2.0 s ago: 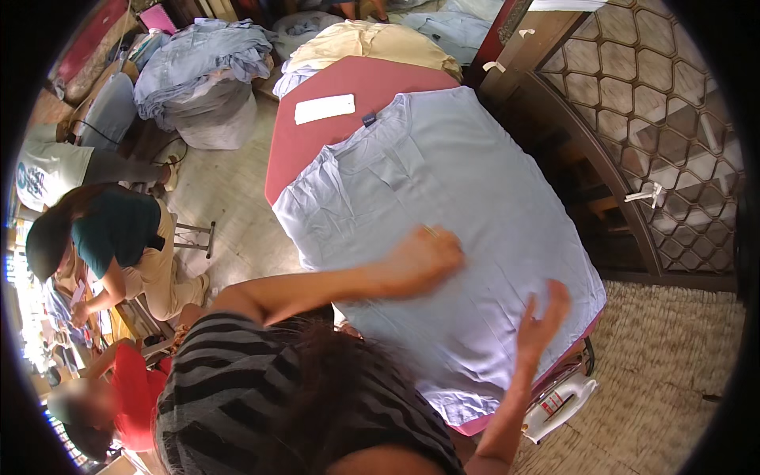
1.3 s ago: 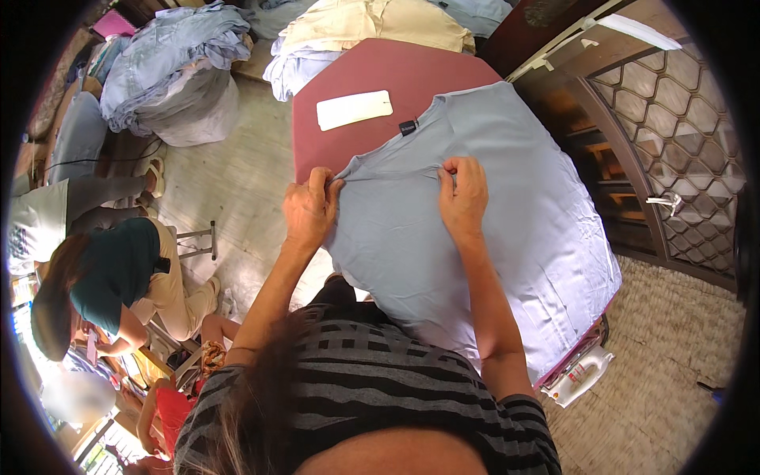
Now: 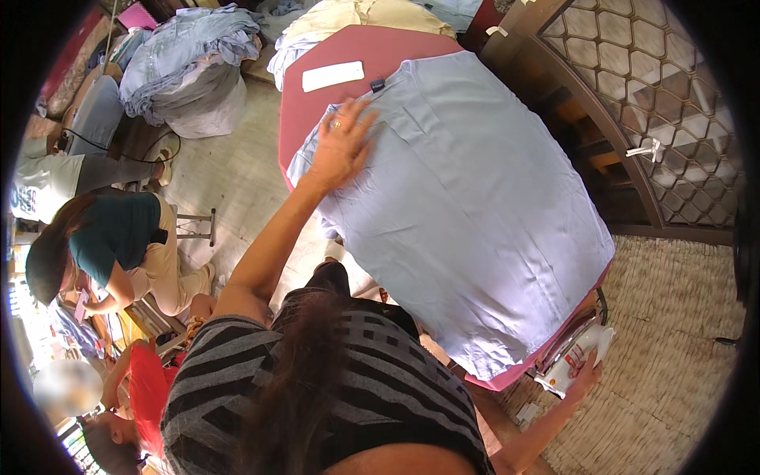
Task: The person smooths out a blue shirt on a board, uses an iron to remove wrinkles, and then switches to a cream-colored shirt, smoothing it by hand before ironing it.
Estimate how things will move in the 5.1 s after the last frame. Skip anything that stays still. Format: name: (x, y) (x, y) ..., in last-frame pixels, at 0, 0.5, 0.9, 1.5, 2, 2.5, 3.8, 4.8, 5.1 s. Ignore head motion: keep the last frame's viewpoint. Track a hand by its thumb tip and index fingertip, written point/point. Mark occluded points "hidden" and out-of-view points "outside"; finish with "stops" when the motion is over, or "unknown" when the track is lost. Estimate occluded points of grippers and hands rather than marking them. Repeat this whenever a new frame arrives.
light blue shirt: (463, 202) (427, 165) (447, 158) (407, 201) (407, 205) (405, 204) (437, 146) (446, 159) (441, 154)
white clothes iron: (577, 359) (438, 238) (358, 147) (350, 131) (339, 142) (329, 142) (360, 145) (486, 99) (471, 89)
left hand: (369, 142)/(373, 111) (340, 110)/(332, 110) (329, 136)/(322, 144) (314, 156)/(305, 164) (305, 160)/(302, 170) (309, 162)/(304, 176) (333, 110)/(329, 109) (417, 68)/(406, 65) (408, 68)/(403, 64)
right hand: (595, 350)/(588, 353) (455, 243)/(470, 239) (366, 138)/(388, 135) (334, 107)/(359, 104) (324, 125)/(352, 122) (318, 129)/(345, 125) (370, 146)/(391, 143) (487, 83)/(500, 90) (468, 68)/(483, 79)

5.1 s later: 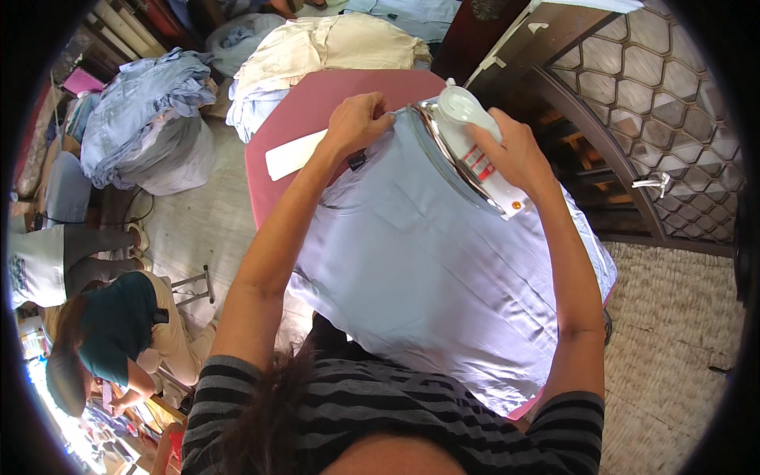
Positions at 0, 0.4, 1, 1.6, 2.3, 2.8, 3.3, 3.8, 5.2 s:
light blue shirt: (445, 243) (419, 244) (419, 244) (419, 244) (419, 244) (419, 244) (419, 244) (436, 263) (409, 302)
white clothes iron: (473, 151) (463, 163) (459, 154) (447, 153) (411, 171) (407, 185) (404, 184) (381, 202) (351, 223)
left hand: (390, 118)/(383, 112) (378, 108)/(377, 102) (454, 274)/(459, 241) (460, 278)/(474, 242) (470, 291)/(480, 251) (478, 307)/(494, 272) (451, 293)/(461, 272) (308, 186)/(302, 188) (305, 248)/(301, 246)
right hand: (468, 125)/(483, 131) (471, 166)/(478, 160) (464, 141)/(458, 133) (446, 133)/(459, 130) (416, 174)/(424, 150) (424, 189)/(423, 163) (423, 189)/(431, 161) (373, 199)/(398, 183) (340, 196)/(357, 204)

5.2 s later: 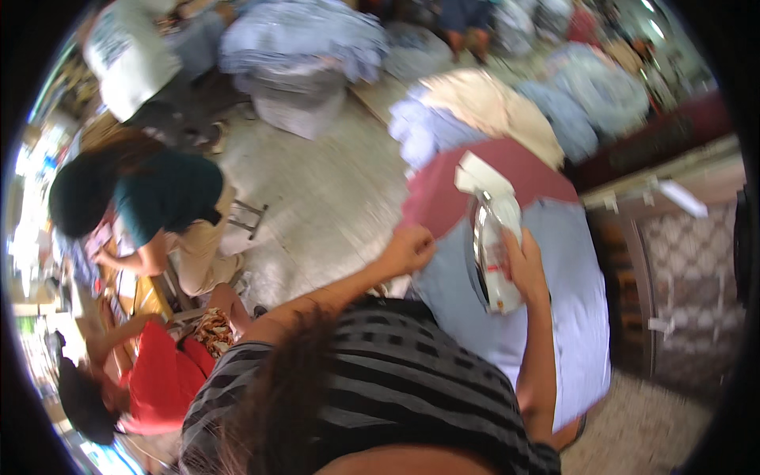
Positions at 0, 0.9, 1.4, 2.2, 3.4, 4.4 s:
light blue shirt: (505, 323) (518, 321) (537, 314) (549, 297) (556, 288) (544, 283)
white clothes iron: (496, 252) (474, 255) (462, 245) (522, 279) (522, 279) (561, 239)
left hand: (433, 249)/(429, 245) (428, 249)/(423, 248) (422, 260)/(417, 258) (544, 216)/(537, 203) (545, 208)/(540, 203) (537, 194)/(540, 190)
right hand: (506, 231)/(504, 243) (476, 239)/(484, 248) (466, 233)/(471, 236) (537, 276)/(527, 281) (541, 282)/(530, 286) (574, 221)/(569, 231)

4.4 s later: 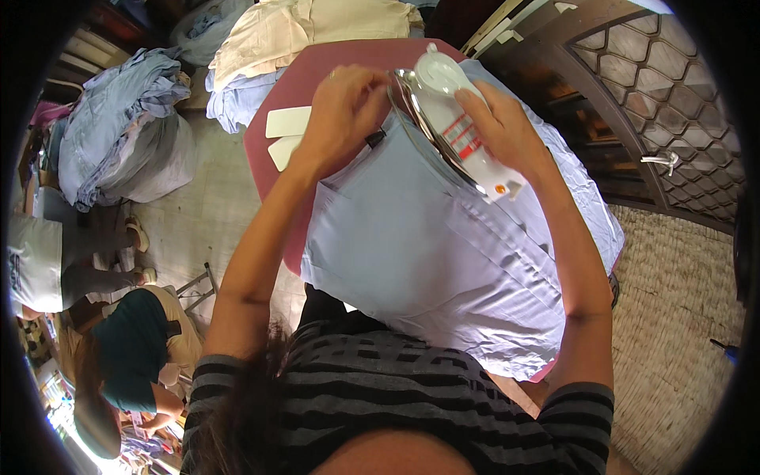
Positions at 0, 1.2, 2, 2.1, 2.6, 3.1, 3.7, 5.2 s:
light blue shirt: (457, 226) (467, 275) (446, 296) (439, 294) (425, 266) (471, 243) (455, 241) (485, 244)
white clothes iron: (457, 128) (456, 236) (445, 211) (448, 208) (441, 258) (396, 274) (365, 265) (597, 327)
left hand: (382, 92)/(384, 83) (335, 194)/(326, 180) (331, 190)/(322, 187) (331, 189)/(322, 187) (329, 178)/(318, 175) (322, 177)/(313, 173) (264, 237)/(263, 236) (409, 339)/(396, 346)
right hand: (458, 94)/(464, 107) (482, 198)/(469, 216) (482, 186)/(470, 203) (488, 176)/(475, 194) (470, 228)/(473, 239) (411, 262)/(416, 246) (380, 267)/(391, 252) (617, 317)/(607, 321)

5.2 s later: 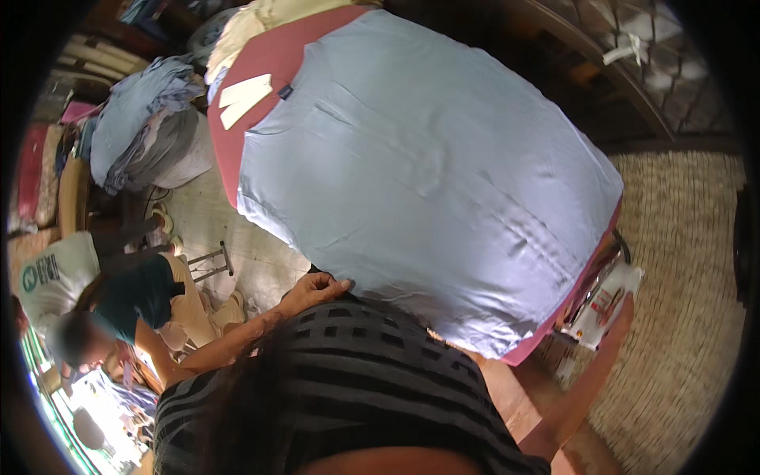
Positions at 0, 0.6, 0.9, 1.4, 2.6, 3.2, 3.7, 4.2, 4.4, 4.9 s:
light blue shirt: (427, 178) (407, 165) (367, 155) (298, 150) (61, 205) (74, 127) (116, 23) outside outside outside
left hand: (347, 282)/(343, 295) (331, 278)/(345, 274) (253, 260)/(272, 240) (154, 209)/(166, 186) (61, 255)/(60, 249) (52, 193)/(54, 189) (89, 57)/(92, 54) outside outside unknown
right hand: (632, 294)/(620, 299) (566, 160)/(585, 138) (523, 117)/(544, 98) (502, 120)/(509, 120) (153, 44)/(186, 15) (134, 20)/(154, 8) outside outside outside outside

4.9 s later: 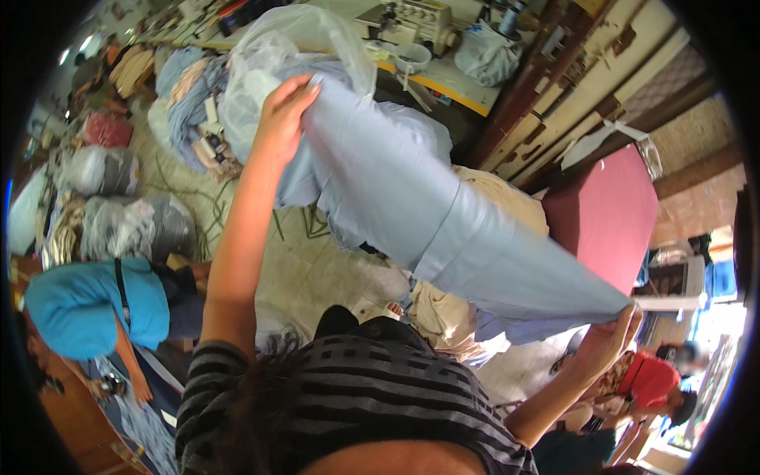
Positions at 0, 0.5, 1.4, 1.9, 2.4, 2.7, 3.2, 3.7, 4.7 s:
light blue shirt: (445, 220) (464, 127) (388, 176) (395, 175) (388, 169) stops
cream shirt: (505, 199) (505, 199) (505, 199) (505, 199) (505, 199) (505, 199) (524, 248) (541, 288) (555, 277)
left hand: (316, 87)/(323, 77) (410, 12)/(417, 10) (384, 74)/(389, 74) (392, 134)/(404, 122) (446, 221)/(450, 211) (460, 289)/(457, 279) (460, 287)/(465, 264) (491, 292)/(487, 279) (520, 290)/(520, 283)
right hand: (632, 310)/(630, 306) (503, 334)/(513, 328) (301, 219)/(309, 213) (340, 263)/(343, 261) (504, 299)/(509, 294) (492, 288)/(501, 278) (530, 289)/(538, 285) (514, 302)/(518, 302) (530, 277)/(535, 243)

